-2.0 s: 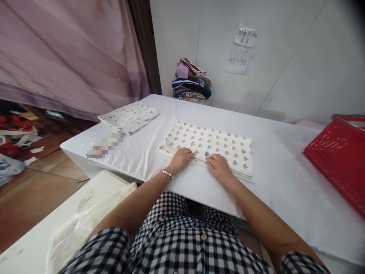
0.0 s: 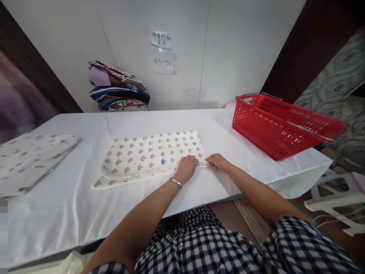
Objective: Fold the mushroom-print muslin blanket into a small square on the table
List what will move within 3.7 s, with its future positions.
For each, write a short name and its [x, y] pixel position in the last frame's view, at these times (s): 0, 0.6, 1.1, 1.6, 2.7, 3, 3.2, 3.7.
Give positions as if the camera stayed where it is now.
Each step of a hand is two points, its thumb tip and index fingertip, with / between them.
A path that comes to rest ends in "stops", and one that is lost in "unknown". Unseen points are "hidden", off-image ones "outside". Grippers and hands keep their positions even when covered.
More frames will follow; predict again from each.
mushroom-print muslin blanket: [154, 155] [154, 155] [154, 154] [155, 155] [163, 157] stops
left hand: [195, 163]/[196, 164] [205, 161]/[205, 161] [204, 160]/[204, 163] [207, 165]/[206, 164] [115, 185]/[119, 181] [92, 186]/[94, 185] [100, 181]/[100, 182] [104, 179]/[103, 180]
right hand: [205, 159]/[210, 162] [207, 164]/[207, 164] [207, 163]/[208, 164] [207, 161]/[209, 164] [206, 165]/[212, 170] [207, 163]/[209, 162] [196, 165]/[195, 162] [179, 172]/[175, 170]

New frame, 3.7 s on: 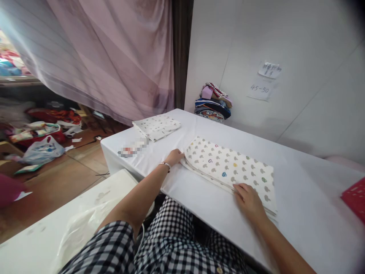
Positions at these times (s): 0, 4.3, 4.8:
mushroom-print muslin blanket: [227, 168] [232, 166] [235, 167]
left hand: [184, 156]/[182, 156] [215, 132]/[213, 129] [216, 155]/[212, 156]
right hand: [236, 193]/[232, 187] [267, 180]/[272, 186] [270, 184]/[270, 189]

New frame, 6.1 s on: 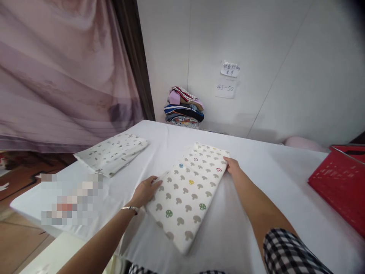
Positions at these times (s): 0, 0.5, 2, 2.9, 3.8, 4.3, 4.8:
mushroom-print muslin blanket: [188, 188] [216, 196] [210, 201] [214, 200] [218, 196] stops
left hand: [161, 180]/[159, 179] [186, 170]/[185, 168] [187, 169]/[183, 173] [193, 177]/[191, 168] [172, 184]/[168, 180] [173, 173]/[171, 176] [170, 174]/[169, 175]
right hand: [223, 157]/[224, 157] [280, 207]/[284, 200] [226, 165]/[229, 168] [218, 171]/[218, 163] [265, 199]/[264, 194] [270, 198]/[275, 194] [270, 199]/[273, 194]

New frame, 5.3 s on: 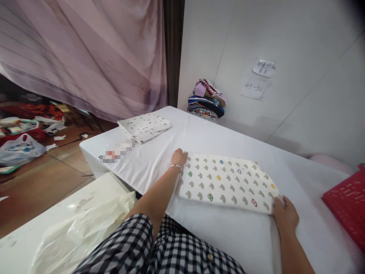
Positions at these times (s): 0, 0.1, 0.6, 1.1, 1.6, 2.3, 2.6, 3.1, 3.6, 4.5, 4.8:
mushroom-print muslin blanket: [224, 182] [225, 182] [220, 175] [220, 176] [220, 176] [223, 181] [223, 181] [222, 178] [217, 176] [215, 176] [215, 174]
left hand: [186, 153]/[183, 152] [186, 153]/[184, 154] [189, 141]/[186, 142] [182, 154]/[181, 157] [181, 172]/[178, 164] [180, 185]/[176, 181] [181, 186]/[177, 187] [180, 185]/[174, 190] [178, 184]/[177, 188] [179, 190]/[172, 193] [178, 191]/[173, 193]
right hand: [276, 197]/[282, 197] [275, 197]/[282, 197] [272, 197]/[276, 195] [271, 197]/[273, 194] [268, 196]/[272, 193] [211, 188]/[208, 180] [185, 189]/[181, 182] [191, 149]/[189, 146] [189, 150]/[187, 149] [186, 149]/[187, 148] [186, 149]/[187, 148]

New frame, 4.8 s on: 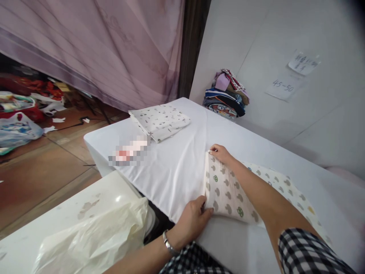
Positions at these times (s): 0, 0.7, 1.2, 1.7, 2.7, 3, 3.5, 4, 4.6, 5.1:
mushroom-print muslin blanket: [258, 194] [258, 196] [258, 196] [257, 196] [255, 193] [245, 189] [245, 190] [247, 190] [245, 188] [238, 183]
left hand: [211, 211]/[205, 213] [210, 213]/[204, 219] [210, 214]/[203, 219] [209, 214]/[204, 218] [204, 196]/[202, 200] [189, 185]/[186, 186] [187, 184]/[186, 178] [187, 182]/[187, 177] [205, 176]/[200, 169] [218, 176]/[215, 164]
right hand: [210, 153]/[210, 152] [209, 154]/[207, 154] [209, 154]/[209, 155] [209, 153]/[209, 154] [213, 141]/[213, 142] [202, 146]/[203, 147] [201, 151]/[201, 141] [208, 180]/[205, 171] [275, 213]/[271, 198] [288, 185]/[285, 188]

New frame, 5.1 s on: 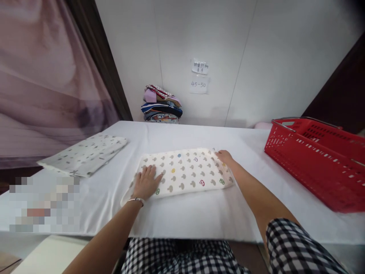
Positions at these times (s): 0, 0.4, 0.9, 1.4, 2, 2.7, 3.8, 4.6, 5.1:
right hand: [216, 153]/[216, 156] [214, 156]/[216, 156] [210, 153]/[211, 155] [212, 151]/[213, 155] [199, 157]/[198, 149] [204, 159]/[205, 152] [170, 163]/[172, 155] [201, 198]/[196, 186] [212, 190]/[210, 180]

